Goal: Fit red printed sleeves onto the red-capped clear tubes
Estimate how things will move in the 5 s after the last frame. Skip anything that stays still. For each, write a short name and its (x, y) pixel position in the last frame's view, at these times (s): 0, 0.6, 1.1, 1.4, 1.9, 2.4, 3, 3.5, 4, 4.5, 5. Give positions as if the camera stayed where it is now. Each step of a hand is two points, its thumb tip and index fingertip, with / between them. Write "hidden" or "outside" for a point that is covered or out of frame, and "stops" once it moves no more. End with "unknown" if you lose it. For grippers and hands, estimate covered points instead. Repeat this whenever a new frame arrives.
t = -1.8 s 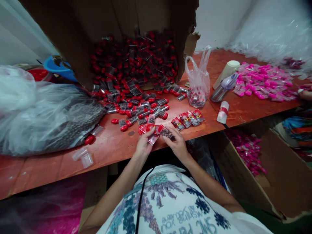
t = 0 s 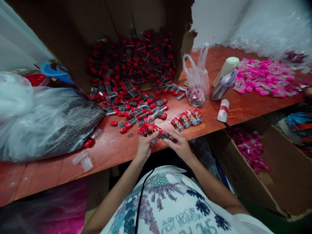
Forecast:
stack of red printed sleeves: (147, 131) (151, 131) (154, 132) (156, 133) (153, 136) (138, 141) (136, 140) (138, 136) (141, 135) (142, 134) (144, 133)
red-capped clear tube: (150, 120) (150, 120) (150, 120) (150, 120) (150, 120) (150, 120) (153, 136) (154, 137) (153, 135) (156, 136) (159, 138)
left hand: (159, 132)/(154, 129) (164, 135)/(160, 132) (164, 137)/(161, 135) (165, 136)/(163, 135) (160, 138)/(157, 135) (145, 140)/(142, 138) (140, 135)/(139, 134) (147, 134)/(144, 132) (154, 137)/(149, 134) (155, 137)/(150, 133) (157, 139)/(152, 135)
right hand: (167, 140)/(164, 130) (165, 140)/(165, 133) (166, 139)/(167, 130) (165, 141)/(165, 136) (168, 135)/(167, 129) (154, 134)/(145, 131) (152, 142)/(151, 135) (156, 142)/(152, 133) (157, 142)/(153, 132) (157, 141)/(154, 134) (158, 142)/(158, 139)

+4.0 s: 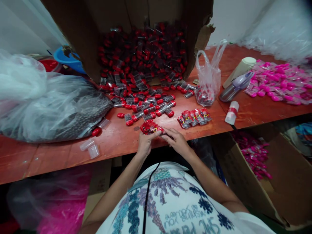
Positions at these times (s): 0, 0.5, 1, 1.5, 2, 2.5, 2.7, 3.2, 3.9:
stack of red printed sleeves: (149, 128) (150, 128) (152, 127) (154, 125) (156, 126) (156, 125) (155, 125) (156, 126) (158, 128)
red-capped clear tube: (160, 130) (163, 131) (166, 133) (165, 130) (167, 130) (170, 132) (169, 133) (168, 131) (168, 130)
left hand: (161, 131)/(156, 128) (162, 132)/(158, 128) (165, 134)/(160, 129) (165, 130)/(161, 125) (166, 129)/(162, 127) (168, 133)/(163, 125) (169, 134)/(163, 121) (170, 133)/(165, 130) (169, 132)/(166, 129)
right hand: (164, 137)/(161, 127) (164, 136)/(161, 128) (165, 137)/(164, 134) (166, 139)/(165, 128) (170, 137)/(169, 130) (170, 137)/(170, 132) (169, 137)/(169, 134) (170, 137)/(169, 132) (169, 137)/(168, 130)

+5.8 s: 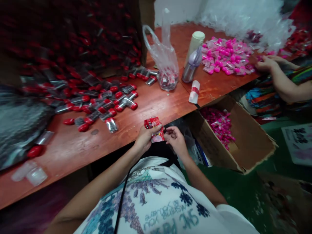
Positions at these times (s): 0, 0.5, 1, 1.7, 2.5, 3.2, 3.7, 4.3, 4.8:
stack of red printed sleeves: (154, 127) (104, 141) (98, 145) (83, 141) (92, 130) (91, 132) (92, 131) (90, 130) (89, 129)
red-capped clear tube: (111, 125) (111, 125) (111, 125) (112, 129) (121, 128) (120, 133) (122, 131) (118, 131) (118, 131)
left hand: (162, 126)/(160, 124) (110, 137)/(113, 136) (110, 146)/(109, 141) (94, 136)/(90, 136) (102, 126)/(100, 125) (100, 126)/(97, 126) (103, 126)/(101, 126) (103, 126)/(100, 126) (106, 130)/(102, 127)
right hand: (165, 135)/(167, 130) (116, 140)/(117, 134) (106, 133)/(108, 132) (110, 134)/(108, 123) (116, 133)/(113, 123) (116, 139)/(111, 128) (117, 136)/(116, 125) (114, 138)/(118, 128) (116, 137)/(118, 127)

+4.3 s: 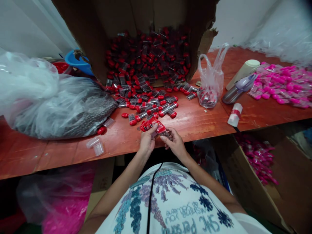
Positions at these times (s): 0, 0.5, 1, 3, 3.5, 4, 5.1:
stack of red printed sleeves: (149, 125) (151, 125) (154, 125) (151, 133) (150, 134) (147, 132) (149, 131)
red-capped clear tube: (165, 132) (166, 132) (168, 132) (186, 123) stops
red-capped clear tube: (172, 113) (172, 113) (172, 113) (172, 113) (168, 120) (165, 127) (166, 132)
left hand: (158, 125)/(154, 124) (162, 129)/(158, 126) (167, 131)/(162, 128) (157, 134)/(155, 130) (156, 133)/(154, 131) (153, 131)/(151, 130) (155, 127)/(153, 127)

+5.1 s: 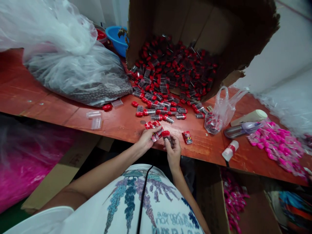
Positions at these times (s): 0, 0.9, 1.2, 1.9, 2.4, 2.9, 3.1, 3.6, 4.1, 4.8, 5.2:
stack of red printed sleeves: (154, 129) (156, 126) (157, 126) (160, 127) (161, 127) (162, 126) (161, 125) (161, 126) (162, 134) (150, 128) (147, 127)
red-capped clear tube: (168, 137) (168, 136) (169, 136) (171, 138) (170, 136) (171, 136) (171, 139) (171, 138) (175, 135) (184, 136) (184, 136)
red-capped clear tube: (168, 119) (168, 119) (168, 119) (168, 119) (168, 119) (168, 119) (168, 119) (168, 119) (168, 119) (168, 119) (168, 129)
left hand: (161, 127)/(159, 127) (166, 130)/(162, 128) (168, 132)/(164, 129) (169, 135)/(166, 132) (169, 137)/(166, 134) (170, 135)/(168, 133) (170, 135)/(167, 132) (170, 137)/(168, 134) (169, 137)/(168, 135) (157, 129)/(155, 128) (153, 124)/(152, 123)
right hand: (167, 140)/(169, 135) (167, 139)/(169, 135) (167, 140)/(169, 137) (169, 141)/(170, 138) (169, 141)/(171, 137) (168, 142)/(171, 135) (168, 143)/(171, 137) (167, 143)/(172, 135) (175, 141)/(178, 134) (169, 124)/(167, 119) (170, 131)/(168, 127)

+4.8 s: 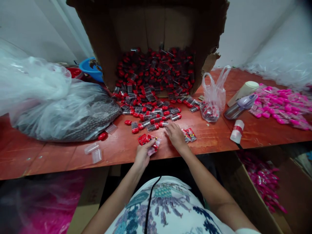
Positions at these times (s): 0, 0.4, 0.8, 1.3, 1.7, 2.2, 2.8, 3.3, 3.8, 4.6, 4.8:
stack of red printed sleeves: (148, 142) (146, 142) (151, 141) (151, 141) (151, 140) (153, 140) (152, 138) (156, 136) (159, 136) stops
red-capped clear tube: (164, 124) (167, 135) (166, 143) (168, 142) (168, 144) (167, 144) (166, 145) (167, 141) (168, 142) stops
left hand: (155, 140)/(154, 139) (151, 137)/(149, 136) (157, 136)/(156, 135) (158, 136)/(156, 135) (157, 135)/(155, 133) (161, 137)/(159, 136) (165, 140)/(160, 136) (169, 142)/(165, 139) (170, 142)/(167, 139) (172, 145)/(169, 141) (170, 145)/(167, 137)
right hand: (166, 130)/(163, 126) (168, 137)/(166, 133) (170, 143)/(166, 140) (173, 144)/(169, 140) (172, 146)/(169, 142) (172, 147)/(168, 143) (172, 150)/(168, 144) (174, 148)/(171, 143) (175, 146)/(172, 144) (175, 147)/(173, 142) (173, 148)/(172, 140)

